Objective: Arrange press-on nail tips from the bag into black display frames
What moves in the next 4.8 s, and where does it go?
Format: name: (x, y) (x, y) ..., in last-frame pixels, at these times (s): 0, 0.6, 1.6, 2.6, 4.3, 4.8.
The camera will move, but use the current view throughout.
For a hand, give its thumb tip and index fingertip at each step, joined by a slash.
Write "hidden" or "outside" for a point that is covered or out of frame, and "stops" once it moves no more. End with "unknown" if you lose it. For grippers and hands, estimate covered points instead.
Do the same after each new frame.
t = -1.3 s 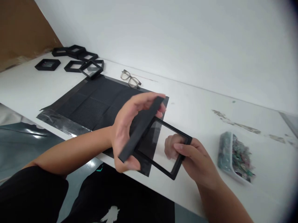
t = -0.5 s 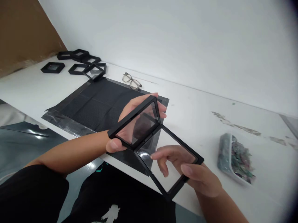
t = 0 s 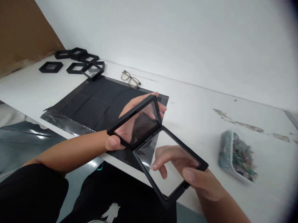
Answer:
black hinged display frame: (152, 142) (165, 116) (169, 126) (164, 118) (155, 106) (152, 100)
left hand: (116, 136)/(159, 98) (168, 125)/(166, 111) (157, 121)/(164, 139) (161, 114)/(157, 130) (157, 110)/(142, 120) (156, 105)/(142, 115)
right hand: (183, 173)/(155, 167) (169, 136)/(159, 132) (198, 191)/(163, 144) (177, 147)/(163, 130) unknown

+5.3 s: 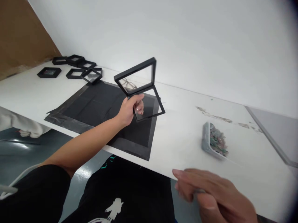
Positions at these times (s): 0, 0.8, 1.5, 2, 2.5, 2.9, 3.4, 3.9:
black hinged display frame: (141, 92) (150, 114) (147, 108) stops
plain grey press-on nail tip: (199, 191) (206, 108) (163, 130) (160, 134) (157, 129) (155, 125) (153, 120) (153, 114)
left hand: (145, 94)/(136, 105) (146, 107)/(143, 110) (154, 129)/(162, 126) (153, 134)/(158, 134) (152, 134)/(158, 136) (156, 137)/(158, 134) (158, 122)/(156, 125) (154, 110)/(153, 117)
right hand: (197, 198)/(179, 172) (195, 121)/(191, 87) (150, 127)/(155, 138) (150, 133)/(152, 140) (152, 134)/(156, 145) (155, 132)/(154, 145) (161, 124)/(157, 140) (158, 125)/(156, 139)

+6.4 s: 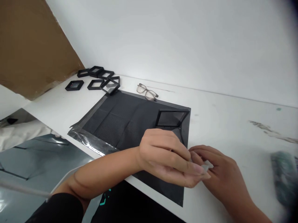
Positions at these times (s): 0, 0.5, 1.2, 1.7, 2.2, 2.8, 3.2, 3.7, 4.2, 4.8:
black hinged display frame: (172, 125) (173, 126) (173, 126) (173, 126) (173, 126) (195, 148) (195, 150) (193, 150) (193, 150) (193, 147)
plain grey press-on nail tip: (207, 166) (206, 175) (212, 169) (231, 172) (214, 167) hidden hidden hidden hidden (189, 153)
left hand: (208, 171)/(196, 170) (211, 182)/(198, 179) (206, 167)/(205, 170) (195, 148)/(196, 147) (178, 116)/(168, 94) (189, 139)/(186, 130) (190, 140)/(187, 132) (191, 140)/(187, 133) (191, 141)/(187, 133) (192, 142)/(184, 133)
right hand: (192, 153)/(189, 157) (207, 171)/(204, 159) (204, 170)/(214, 158) (214, 171)/(230, 160) (205, 166)/(213, 157) (189, 155)/(184, 150) (187, 159)/(179, 151) (184, 159)/(177, 155) (184, 160)/(176, 156) (189, 155)/(184, 154)

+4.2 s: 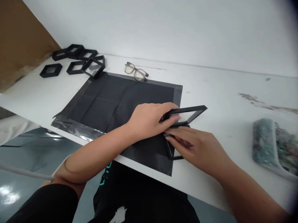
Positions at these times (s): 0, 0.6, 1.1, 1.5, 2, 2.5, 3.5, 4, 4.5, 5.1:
black hinged display frame: (182, 126) (182, 123) (183, 123) (181, 123) (168, 114) (173, 112) stops
plain grey press-on nail tip: hidden (178, 130) (173, 133) (170, 132) (157, 122) hidden hidden hidden hidden hidden
left hand: (179, 117)/(176, 110) (181, 118)/(173, 111) (181, 118)/(173, 111) (179, 117)/(173, 109) (164, 99)/(160, 87) (180, 125)/(179, 123) (166, 124)/(174, 120) (161, 117)/(162, 107) (162, 118)/(164, 112) (159, 122)/(165, 117)
right hand: (173, 136)/(166, 134) (178, 132)/(174, 131) (177, 134)/(171, 133) (177, 135)/(170, 131) (213, 128)/(209, 121) unknown

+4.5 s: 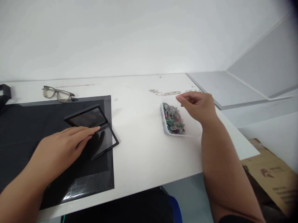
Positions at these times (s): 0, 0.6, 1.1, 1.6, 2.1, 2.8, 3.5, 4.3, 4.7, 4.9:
jeweled silver press-on nail tip: hidden hidden hidden hidden hidden hidden (180, 110) (188, 101) (196, 100) (196, 102)
left hand: (90, 137)/(97, 128) (90, 141)/(100, 132) (93, 141)/(102, 135) (93, 141)/(102, 134) (92, 141)/(101, 136) (95, 142)/(104, 136) (94, 142)/(103, 139) (95, 142)/(104, 138) (94, 143)/(105, 139) (89, 141)/(101, 137)
right hand: (177, 97)/(177, 100) (172, 109)/(167, 106) (173, 109)/(169, 109) (177, 98)/(179, 99) (184, 92)/(188, 91) (171, 109)/(171, 109) (182, 110)/(182, 107) (187, 102)/(187, 93) (196, 102)/(195, 93) (198, 104)/(197, 95)

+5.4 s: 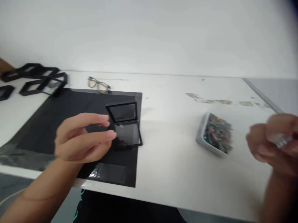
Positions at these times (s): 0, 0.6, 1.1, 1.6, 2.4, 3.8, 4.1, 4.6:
black hinged display frame: (126, 124) (127, 124) (132, 126) stops
jeweled silver press-on nail tip: (203, 128) (140, 132) (130, 134) (129, 134) (131, 133) (130, 128) (128, 130) (128, 131)

